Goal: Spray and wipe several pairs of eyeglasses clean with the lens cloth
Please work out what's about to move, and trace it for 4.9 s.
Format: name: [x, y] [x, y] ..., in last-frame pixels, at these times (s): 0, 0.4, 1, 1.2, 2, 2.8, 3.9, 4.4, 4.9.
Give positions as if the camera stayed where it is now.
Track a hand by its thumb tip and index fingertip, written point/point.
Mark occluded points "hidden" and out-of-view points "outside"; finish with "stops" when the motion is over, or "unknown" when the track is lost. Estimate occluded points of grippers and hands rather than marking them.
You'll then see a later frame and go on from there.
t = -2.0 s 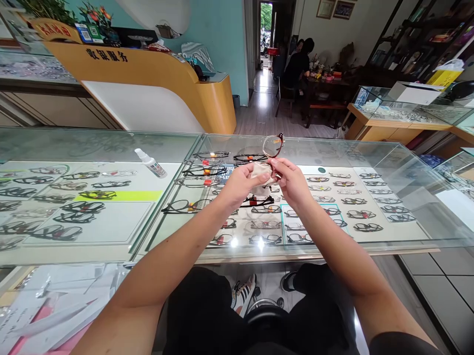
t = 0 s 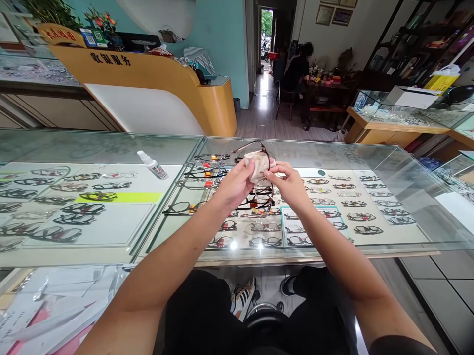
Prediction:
tortoiseshell round eyeglasses: [262, 170] [262, 173] [262, 175] [262, 174] [262, 178] [264, 178] [290, 155] [296, 151] [298, 148]
beige lens cloth: [256, 167] [259, 169] [257, 170] [256, 168] [256, 176] [256, 175] [265, 190] [285, 224] [286, 232]
left hand: [259, 157]/[265, 157] [265, 164]/[265, 162] [263, 164]/[263, 171] [262, 163]/[261, 172] [260, 161]/[256, 171] [258, 162]/[257, 173] [269, 173]/[267, 180] [291, 222]/[300, 208] [275, 189]/[280, 171]
right hand: [263, 173]/[266, 176] [262, 174]/[265, 179] [262, 173]/[265, 179] [264, 172]/[264, 178] [262, 176]/[262, 184] [264, 172]/[266, 182] [293, 148]/[292, 158] [300, 142]/[298, 154] [298, 148]/[296, 153]

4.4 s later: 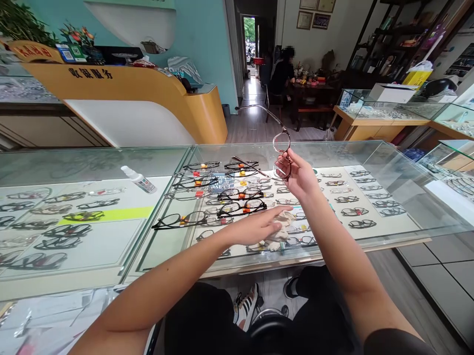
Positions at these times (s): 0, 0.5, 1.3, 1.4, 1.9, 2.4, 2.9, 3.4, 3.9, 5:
tortoiseshell round eyeglasses: [282, 154] [284, 151] [261, 150] [264, 156] [255, 154] [258, 110] [256, 55] [257, 61] [259, 71] [255, 71]
left hand: [284, 225]/[292, 210] [265, 193]/[269, 175] [228, 165]/[235, 167] [227, 164]/[234, 165] [221, 161]/[225, 159] [210, 115]/[207, 105] [240, 93]/[198, 44] [245, 92]/[199, 53] [255, 98]/[207, 64] [240, 100]/[210, 64]
right hand: [285, 145]/[285, 156] [284, 151]/[283, 156] [289, 155]/[291, 132] [287, 155]/[285, 135] [289, 155]/[286, 148] [306, 118]/[302, 100] [284, 90]/[312, 40] [288, 97]/[308, 48] [286, 104]/[297, 69] [277, 98]/[301, 67]

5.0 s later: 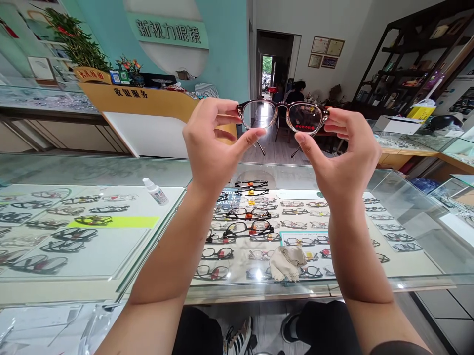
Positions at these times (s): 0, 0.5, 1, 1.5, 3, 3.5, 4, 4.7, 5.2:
left hand: [267, 136]/[244, 106] [266, 145]/[236, 102] [267, 148]/[236, 99] [264, 140]/[233, 93] [264, 134]/[242, 105] [271, 138]/[236, 104] [274, 150]/[236, 102] [263, 144]/[236, 101] [263, 148]/[228, 98]
right hand: [299, 136]/[321, 112] [303, 139]/[324, 108] [301, 139]/[326, 109] [296, 140]/[326, 106] [294, 139]/[318, 113] [292, 140]/[303, 116] [290, 142]/[308, 114] [309, 133]/[319, 107] [332, 128]/[323, 103]

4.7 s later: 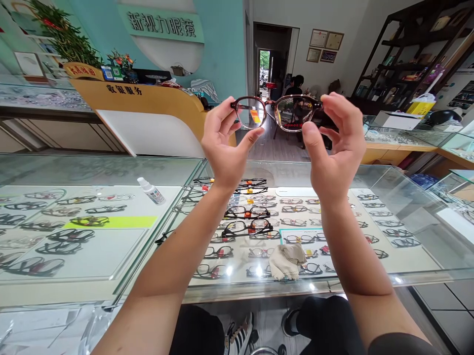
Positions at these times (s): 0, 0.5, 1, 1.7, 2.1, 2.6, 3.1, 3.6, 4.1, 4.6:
tortoiseshell round eyeglasses: [271, 111] [279, 115] [276, 115] [275, 113] [278, 118] [278, 123] [284, 140] [281, 144] [245, 173] [244, 242]
left hand: [261, 140]/[232, 95] [261, 145]/[223, 92] [256, 146]/[232, 93] [260, 141]/[242, 91] [265, 142]/[248, 95] [264, 144]/[248, 90] [276, 159]/[268, 102] [272, 152]/[260, 102] [256, 176]/[254, 177] [244, 213]/[239, 212]
right hand: [309, 128]/[320, 100] [334, 123]/[324, 96] [330, 117]/[318, 106] [329, 121]/[310, 107] [327, 118]/[310, 110] [305, 129]/[298, 114] [291, 143]/[289, 149] [286, 143]/[284, 148] [256, 173]/[254, 175] [261, 225]/[263, 226]

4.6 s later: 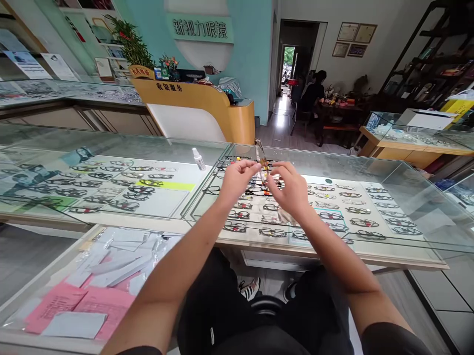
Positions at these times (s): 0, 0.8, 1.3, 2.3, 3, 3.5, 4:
tortoiseshell round eyeglasses: [263, 166] [223, 189] [226, 177] stops
thin metal eyeglasses with red tag: hidden hidden [231, 168] [276, 152] [280, 154] [282, 156] [280, 159]
left hand: [262, 164]/[258, 168] [224, 183]/[222, 181] [225, 175]/[225, 172] [276, 153]/[269, 153] [280, 157]/[276, 157] [282, 159]/[279, 161] [278, 162]/[276, 163]
right hand: [272, 174]/[273, 177] [310, 176]/[318, 182] [305, 176]/[314, 181] [309, 173]/[309, 170] [284, 161]/[284, 165] [292, 161]/[291, 165] [311, 151]/[309, 154]

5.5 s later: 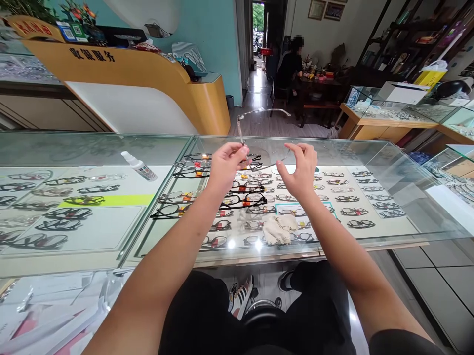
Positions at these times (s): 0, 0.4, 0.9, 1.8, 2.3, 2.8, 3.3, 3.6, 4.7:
thin metal eyeglasses with red tag: [244, 144] [267, 158] [277, 153] [275, 153] [278, 153] [278, 152] [274, 156] [270, 159] [277, 153]
small white spray bottle: [140, 167] [140, 167] [140, 167] [145, 144] [244, 155] [240, 157] [236, 161] [237, 163] [250, 169]
left hand: [250, 149]/[244, 150] [269, 168]/[264, 165] [194, 130]/[180, 128] [158, 135]/[145, 135] [241, 142]/[243, 146] [246, 146]/[244, 147] [218, 131]/[241, 167] [213, 131]/[242, 168] [255, 154]/[251, 171]
right hand: [277, 162]/[281, 149] [262, 175]/[259, 162] [267, 170]/[265, 165] [268, 168]/[266, 157] [271, 166]/[268, 157] [272, 163]/[266, 155] [275, 160]/[264, 158] [272, 163]/[261, 162] [279, 157]/[266, 154]

